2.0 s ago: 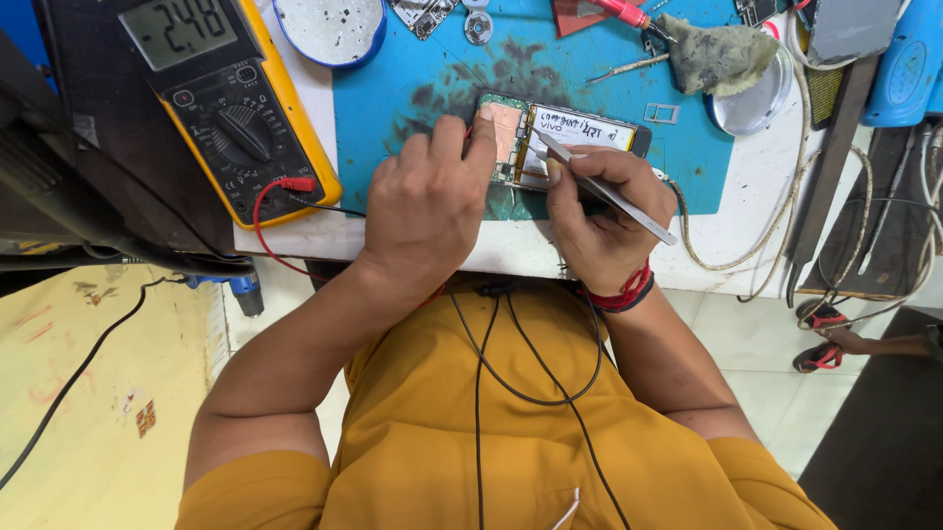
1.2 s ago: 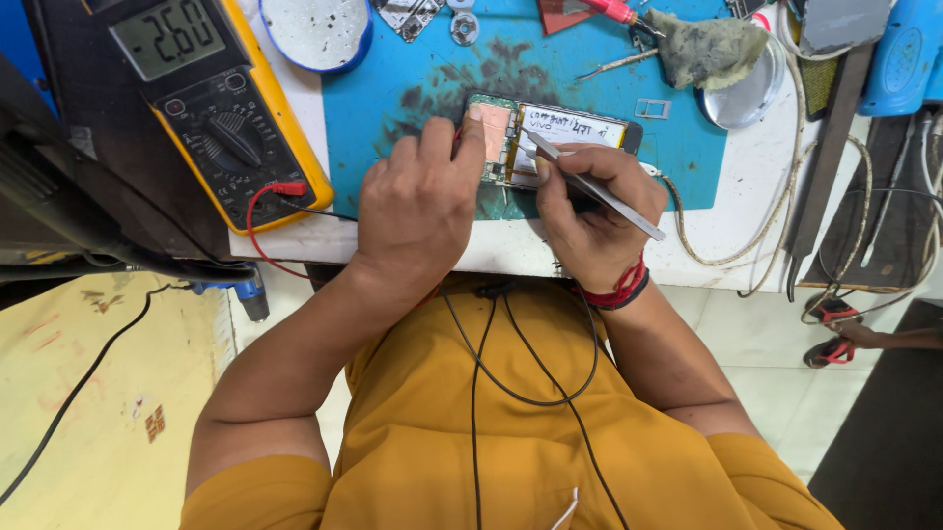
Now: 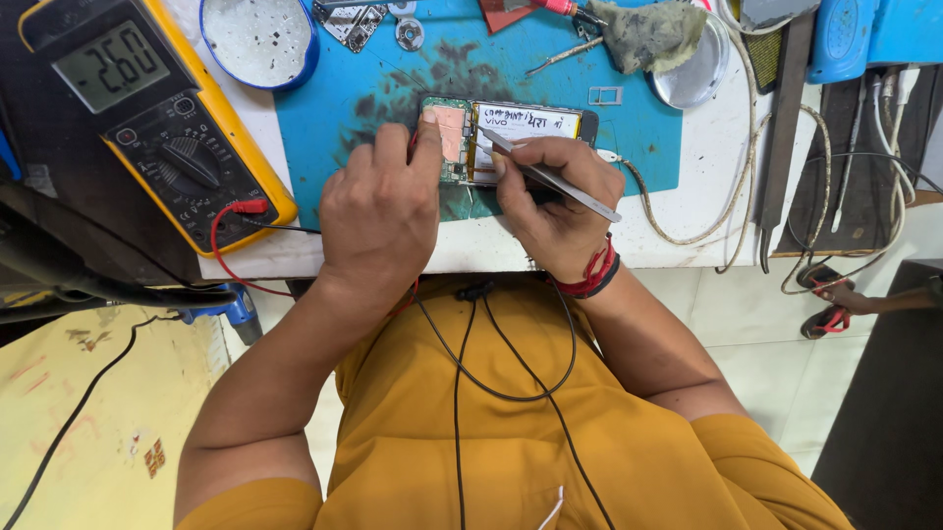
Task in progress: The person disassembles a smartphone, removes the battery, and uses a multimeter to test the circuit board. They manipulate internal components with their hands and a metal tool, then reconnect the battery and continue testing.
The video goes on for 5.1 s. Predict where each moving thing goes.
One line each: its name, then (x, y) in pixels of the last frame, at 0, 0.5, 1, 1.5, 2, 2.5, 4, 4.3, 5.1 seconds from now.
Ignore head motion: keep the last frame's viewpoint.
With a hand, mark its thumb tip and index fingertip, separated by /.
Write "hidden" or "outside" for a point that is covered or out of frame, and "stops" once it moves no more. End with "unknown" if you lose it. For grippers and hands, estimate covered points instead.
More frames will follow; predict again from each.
metal tweezers: (550, 177) (557, 174) (568, 166) (579, 133) (570, 135) (580, 131) stops
black multimeter probe: (489, 153) (492, 152) (503, 147) (515, 132) (507, 130) (514, 130) (511, 125) stops
right hand: (500, 160)/(523, 151) (504, 156)/(530, 149) (519, 155)/(542, 143) (535, 133)/(560, 123) (526, 134)/(550, 118) (529, 129)/(555, 120) (527, 126)/(553, 109) stops

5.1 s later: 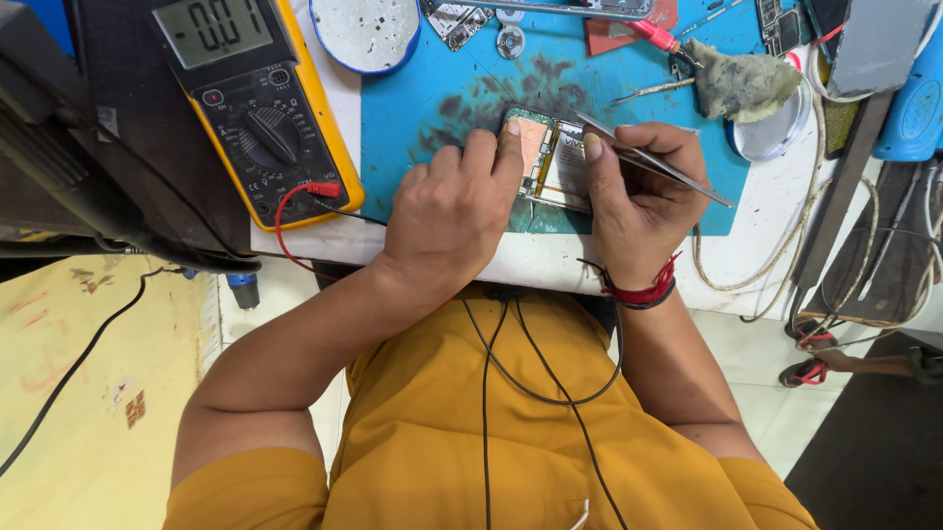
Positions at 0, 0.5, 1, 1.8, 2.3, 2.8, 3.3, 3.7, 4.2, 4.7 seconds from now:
metal tweezers: (653, 160) (653, 160) (657, 160) (656, 161) (655, 164) (669, 156) (673, 153) stops
red multimeter probe: hidden hidden hidden (549, 208) (569, 228) (568, 227) (581, 213) (543, 170) (511, 200) (539, 212)
black multimeter probe: (579, 141) (579, 142) (583, 142) (588, 145) (590, 148) (603, 146) stops
left hand: (496, 166)/(507, 127) (494, 166)/(506, 127) (492, 170)/(507, 126) (535, 213)/(548, 149) (551, 243)/(544, 146) (549, 242)/(543, 167) (562, 224)/(552, 140) (528, 184)/(518, 106) (542, 220)/(538, 145) (555, 222)/(543, 138)
right hand: (596, 144)/(626, 134) (597, 144)/(627, 132) (599, 144)/(630, 139) (606, 149)/(638, 143) (605, 152)/(638, 145) (619, 143)/(648, 135) (626, 142)/(653, 132) (632, 142)/(663, 129) (631, 141)/(661, 130) (628, 142)/(655, 131)

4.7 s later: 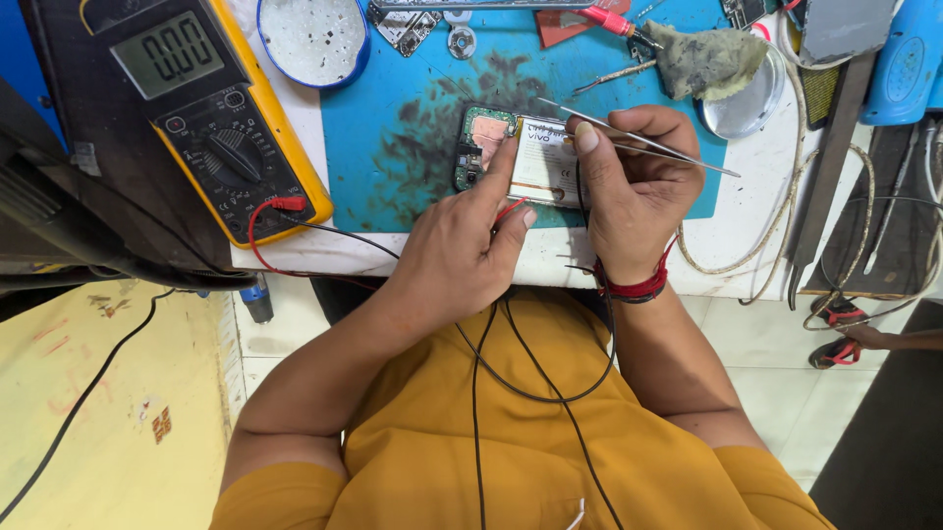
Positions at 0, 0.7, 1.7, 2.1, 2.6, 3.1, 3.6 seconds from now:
red multimeter probe: (510, 209) (510, 212) (500, 191) (494, 187) hidden hidden hidden
left hand: (525, 217)/(507, 136) (521, 217)/(504, 134) (513, 200)/(518, 144) (512, 208)/(504, 140) (514, 221)/(490, 131) (522, 223)/(516, 137) (523, 215)/(518, 137)

